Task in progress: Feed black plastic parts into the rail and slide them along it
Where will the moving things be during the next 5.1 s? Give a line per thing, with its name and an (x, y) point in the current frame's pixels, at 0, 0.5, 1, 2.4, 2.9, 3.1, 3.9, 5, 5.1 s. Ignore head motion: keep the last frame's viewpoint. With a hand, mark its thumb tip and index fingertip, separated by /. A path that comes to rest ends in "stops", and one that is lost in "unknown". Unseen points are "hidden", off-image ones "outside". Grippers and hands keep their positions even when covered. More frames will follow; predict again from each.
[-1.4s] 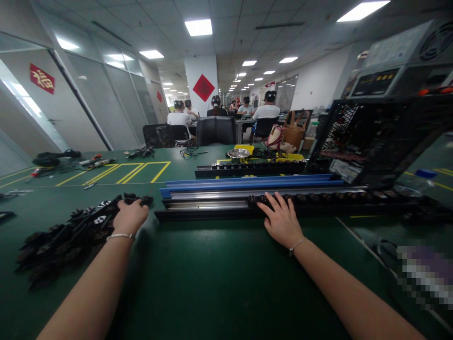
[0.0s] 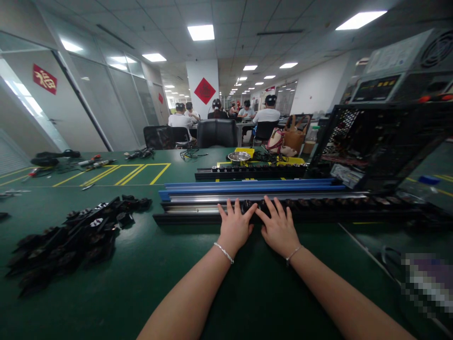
black plastic roller part: (246, 205) (244, 205) (241, 205) (233, 205) (230, 205) (229, 206) (224, 205) stops
left hand: (253, 226)/(256, 204) (251, 223)/(252, 206) (247, 222)/(249, 205) (242, 220)/(240, 203) (240, 220)/(236, 204) (239, 221)/(234, 204) (239, 219)/(230, 203) stops

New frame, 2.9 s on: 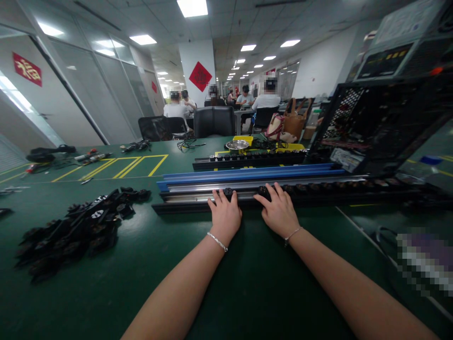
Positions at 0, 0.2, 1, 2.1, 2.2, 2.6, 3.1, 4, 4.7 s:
black plastic roller part: (228, 193) (227, 193) (222, 192) (220, 193) (220, 193) (220, 193) (220, 193) (217, 193) (215, 193)
left hand: (238, 207)/(234, 191) (237, 207)/(233, 191) (238, 206)/(228, 191) (235, 206)/(225, 191) (234, 205)/(225, 191) (234, 205)/(225, 191) (232, 206)/(226, 191) (229, 208)/(223, 190) (227, 208)/(220, 190)

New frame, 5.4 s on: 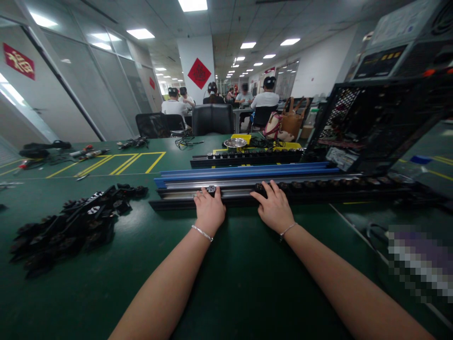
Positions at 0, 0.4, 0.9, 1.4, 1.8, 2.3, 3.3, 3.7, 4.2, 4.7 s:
black plastic roller part: (211, 190) (210, 190) (208, 190) (206, 190) (204, 190) (201, 190) (191, 191) (189, 191) (187, 192) (178, 192)
left hand: (223, 205)/(217, 188) (223, 206)/(216, 188) (221, 207)/(214, 187) (220, 207)/(212, 188) (219, 206)/(209, 188) (217, 206)/(207, 188) (210, 204)/(198, 189) (207, 203)/(195, 188) (207, 197)/(194, 188) (194, 197)/(186, 187)

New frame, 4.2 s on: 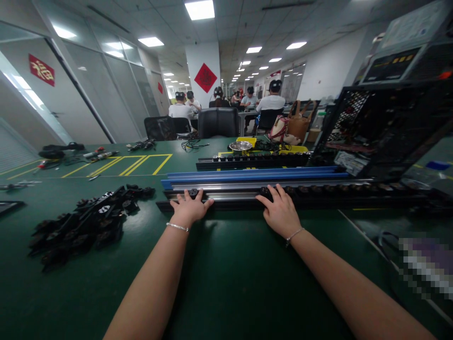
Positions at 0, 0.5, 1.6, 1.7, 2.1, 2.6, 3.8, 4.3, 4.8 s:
black plastic roller part: (193, 194) (185, 194) (172, 194) (171, 194) (162, 195) (159, 194) (123, 207) (134, 214) (137, 218)
left hand: (213, 199)/(199, 190) (200, 199)/(192, 189) (183, 196)/(181, 190) (181, 196)/(179, 190) (172, 194)/(170, 190) (169, 193)/(168, 190) (135, 201)/(123, 203) (138, 200)/(126, 197) (213, 202)/(211, 189)

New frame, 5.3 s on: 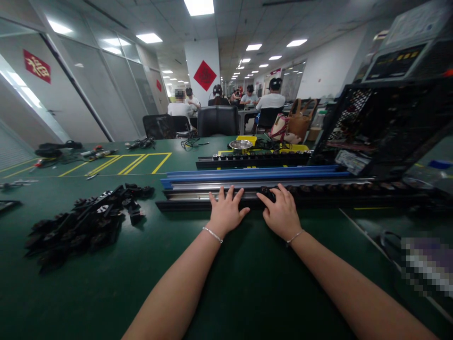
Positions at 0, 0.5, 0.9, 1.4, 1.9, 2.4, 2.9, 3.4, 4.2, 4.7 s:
black plastic roller part: (265, 192) (261, 192) (260, 192) (256, 192) (252, 192) (248, 192) (246, 192) (244, 192) (240, 192) (235, 192)
left hand: (249, 208)/(242, 189) (250, 211)/(249, 191) (250, 212)/(248, 192) (250, 214)/(254, 191) (250, 215)/(255, 192) (249, 214)/(255, 192) (252, 213)/(254, 192) (252, 212)/(252, 193) (247, 212)/(246, 193) (241, 210)/(242, 193)
right hand: (267, 206)/(259, 195) (266, 209)/(260, 193) (265, 209)/(261, 199) (263, 211)/(258, 199) (261, 215)/(254, 200) (259, 219)/(249, 208) (257, 219)/(254, 215) stops

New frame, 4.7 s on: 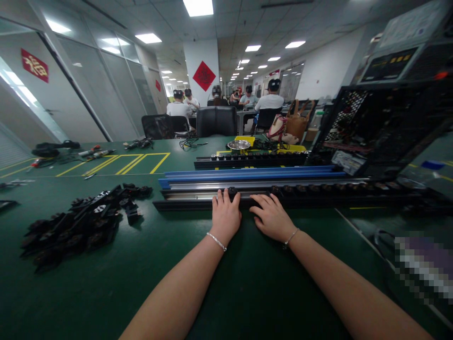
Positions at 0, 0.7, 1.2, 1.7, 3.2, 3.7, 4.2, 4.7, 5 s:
black plastic roller part: (232, 192) (228, 192) (222, 192) (219, 192) (211, 192) (206, 192) (194, 193) (191, 192) (189, 193)
left hand: (238, 209)/(239, 193) (235, 208)/(234, 190) (231, 208)/(228, 191) (229, 208)/(225, 191) (222, 204)/(216, 191) (218, 203)/(212, 192) (211, 203)/(202, 195) (209, 207)/(197, 191) (207, 207)/(195, 191)

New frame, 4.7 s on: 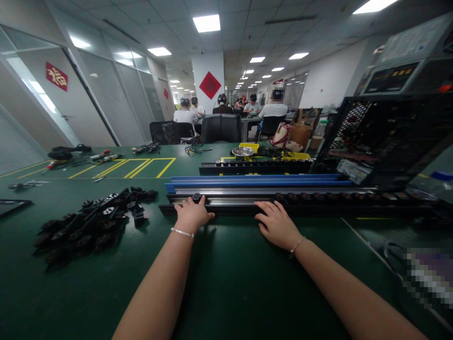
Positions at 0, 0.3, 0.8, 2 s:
black plastic roller part: (197, 197) (195, 198) (188, 197) (172, 198)
left hand: (214, 213)/(202, 197) (212, 212)/(200, 197) (206, 210)/(195, 196) (188, 199)/(179, 197)

